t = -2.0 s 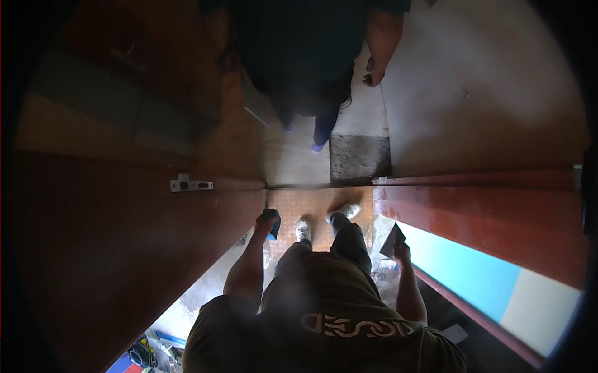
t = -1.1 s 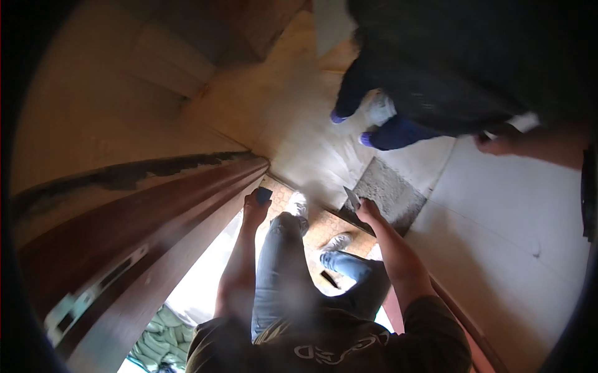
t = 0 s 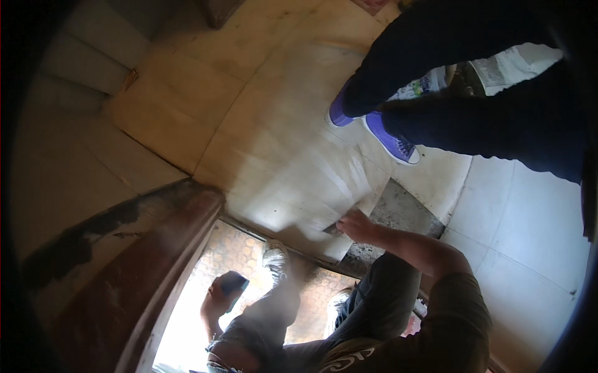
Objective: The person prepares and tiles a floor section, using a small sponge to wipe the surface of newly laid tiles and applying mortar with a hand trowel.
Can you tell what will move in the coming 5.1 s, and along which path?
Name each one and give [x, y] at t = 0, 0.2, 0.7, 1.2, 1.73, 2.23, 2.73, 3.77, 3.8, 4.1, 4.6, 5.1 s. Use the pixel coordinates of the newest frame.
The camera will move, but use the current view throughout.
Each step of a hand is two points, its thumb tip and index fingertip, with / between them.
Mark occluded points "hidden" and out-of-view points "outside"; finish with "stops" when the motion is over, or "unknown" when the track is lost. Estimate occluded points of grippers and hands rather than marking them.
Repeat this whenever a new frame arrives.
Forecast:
blue sponge: [233, 286] [245, 279] [233, 278] [220, 286] [215, 287] [222, 285] [226, 283] [223, 291] [223, 293] [224, 302] [227, 326] [221, 334]
metal hand trowel: [335, 227] [342, 137] [375, 172] [365, 185] [366, 196] [349, 223] [334, 253] hidden hidden hidden hidden [279, 214]
left hand: [239, 294]/[225, 275] [251, 285]/[241, 269] [238, 284]/[225, 265] [225, 291]/[209, 275] [222, 292]/[202, 275] [227, 292]/[208, 275] [232, 290]/[215, 274] [229, 303]/[217, 289] [229, 302]/[218, 289] [231, 310]/[217, 298] [231, 329]/[221, 319] [227, 337]/[214, 328]
right hand: [332, 212]/[329, 201] [346, 146]/[342, 141] [373, 185]/[373, 182] [371, 190]/[373, 187] [375, 200]/[381, 198] [359, 218]/[363, 211] [339, 248]/[339, 243] [238, 193]/[238, 193] [241, 193]/[240, 193] [231, 192]/[232, 192] [348, 255]/[344, 251] [287, 214]/[285, 212]

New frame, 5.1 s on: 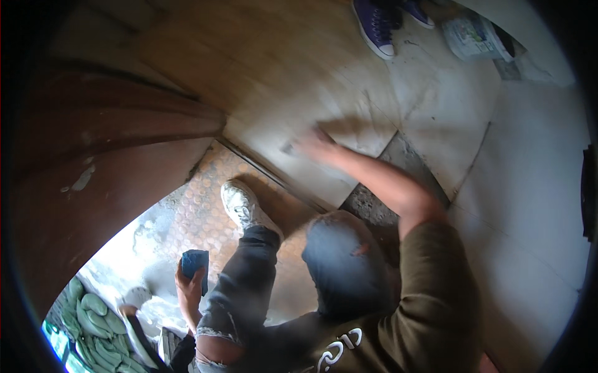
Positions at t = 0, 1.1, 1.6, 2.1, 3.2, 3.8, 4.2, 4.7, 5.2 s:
blue sponge: [195, 266] [184, 243] [162, 189] [269, 82] [176, 25] [160, 49] [200, 59] [265, 84] [197, 13]
metal hand trowel: [291, 146] [346, 200] [364, 168] [388, 138] [319, 83] [309, 84] [315, 86] stops
left hand: [201, 269]/[190, 257] [191, 247]/[177, 231] [165, 187]/[146, 162] [278, 90]/[271, 75] [179, 35]/[171, 26] [173, 51]/[170, 54] [191, 35]/[186, 31] [243, 76]/[244, 74] [200, 24]/[196, 17]
right hand: [299, 147]/[297, 146] [356, 187]/[354, 183] [366, 180]/[364, 175] [392, 138]/[398, 135] [329, 83]/[336, 86] [318, 83]/[324, 83] [324, 85]/[331, 86] stops

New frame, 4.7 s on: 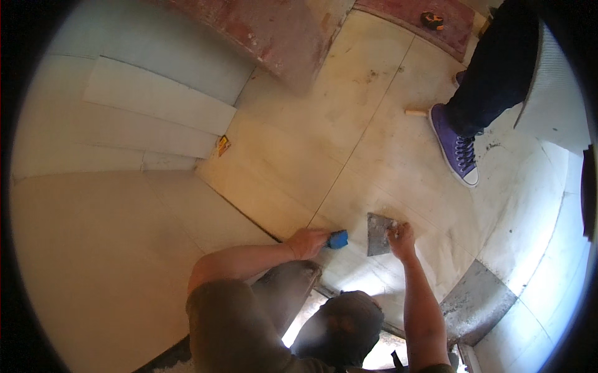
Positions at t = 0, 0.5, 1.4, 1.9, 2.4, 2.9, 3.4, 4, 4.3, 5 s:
blue sponge: [335, 240] [249, 156] [407, 181] [450, 249] [288, 166] [296, 172] [310, 156] [322, 150] [317, 145] [316, 141]
metal hand trowel: [381, 234] [380, 238] [385, 237] [438, 351] [431, 367] [432, 363] [432, 352] [429, 351] [434, 340] [430, 353]
left hand: [314, 235]/[315, 230] [257, 170]/[250, 161] [397, 184]/[395, 182] [447, 256]/[449, 253] [276, 164]/[284, 162] [300, 179]/[283, 170] [307, 164]/[305, 154] [317, 153]/[315, 150] [315, 154]/[313, 152] [311, 149]/[309, 147]
right hand: [387, 232]/[394, 226] [388, 237]/[392, 234] [394, 234]/[400, 235] [443, 354]/[447, 349] [437, 368]/[437, 367] [438, 363]/[439, 364] [439, 354]/[438, 353] [440, 350]/[437, 349] [445, 339]/[444, 338] [438, 351]/[439, 352]

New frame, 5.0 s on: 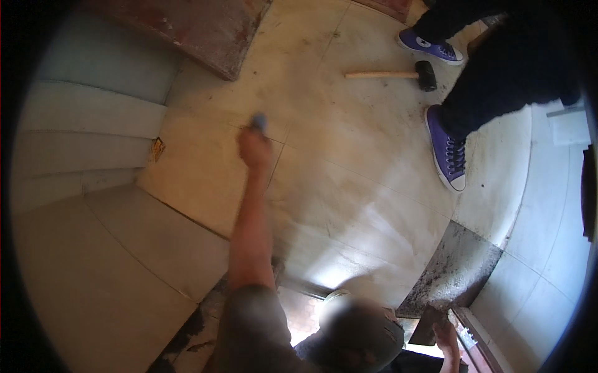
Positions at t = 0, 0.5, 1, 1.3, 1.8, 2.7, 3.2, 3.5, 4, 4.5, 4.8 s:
blue sponge: [258, 124] [256, 125] [216, 115] [342, 171] [299, 127] [309, 132] [366, 222] [237, 177] [272, 158] [259, 198] [293, 236]
metal hand trowel: [428, 326] [420, 334] [423, 339] [422, 336] [420, 337] [413, 336] [410, 339] [419, 347] [424, 345] stops
left hand: [254, 134]/[251, 132] [249, 131]/[246, 129] [227, 121]/[220, 123] [334, 173]/[331, 165] [299, 136]/[295, 126] [302, 133]/[300, 129] [364, 230]/[361, 221] [248, 185]/[248, 188] [290, 169]/[283, 163] [281, 207]/[275, 206] [297, 239]/[292, 229]
right hand: [436, 323]/[438, 323] [426, 332]/[427, 335] [431, 339]/[428, 342] [431, 336]/[432, 336] [428, 338]/[427, 341] [419, 337]/[422, 340] [416, 339]/[418, 337] [423, 347]/[423, 346] [423, 349]/[423, 347] [424, 353]/[425, 351] [428, 350]/[429, 349]

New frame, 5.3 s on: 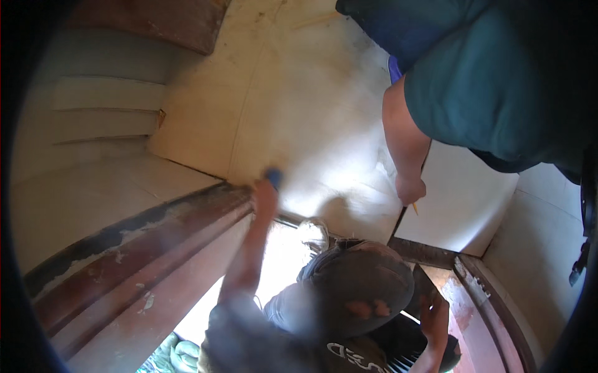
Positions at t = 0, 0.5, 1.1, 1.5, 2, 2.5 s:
blue sponge: [272, 178] [275, 178] [335, 154] [358, 185] [383, 222] [357, 244]
metal hand trowel: [423, 289] [430, 287] [429, 290] [417, 297] [415, 297] [422, 337]
left hand: [262, 182]/[257, 180] [276, 194]/[273, 194] [334, 165]/[335, 159] [376, 145]/[382, 139] [369, 228]/[379, 223] [354, 236]/[354, 234]
right hand: [424, 298]/[425, 296] [429, 296]/[429, 291] [436, 298]/[437, 299] [422, 301]/[424, 304] [419, 305]/[422, 306] [428, 344]/[429, 345]

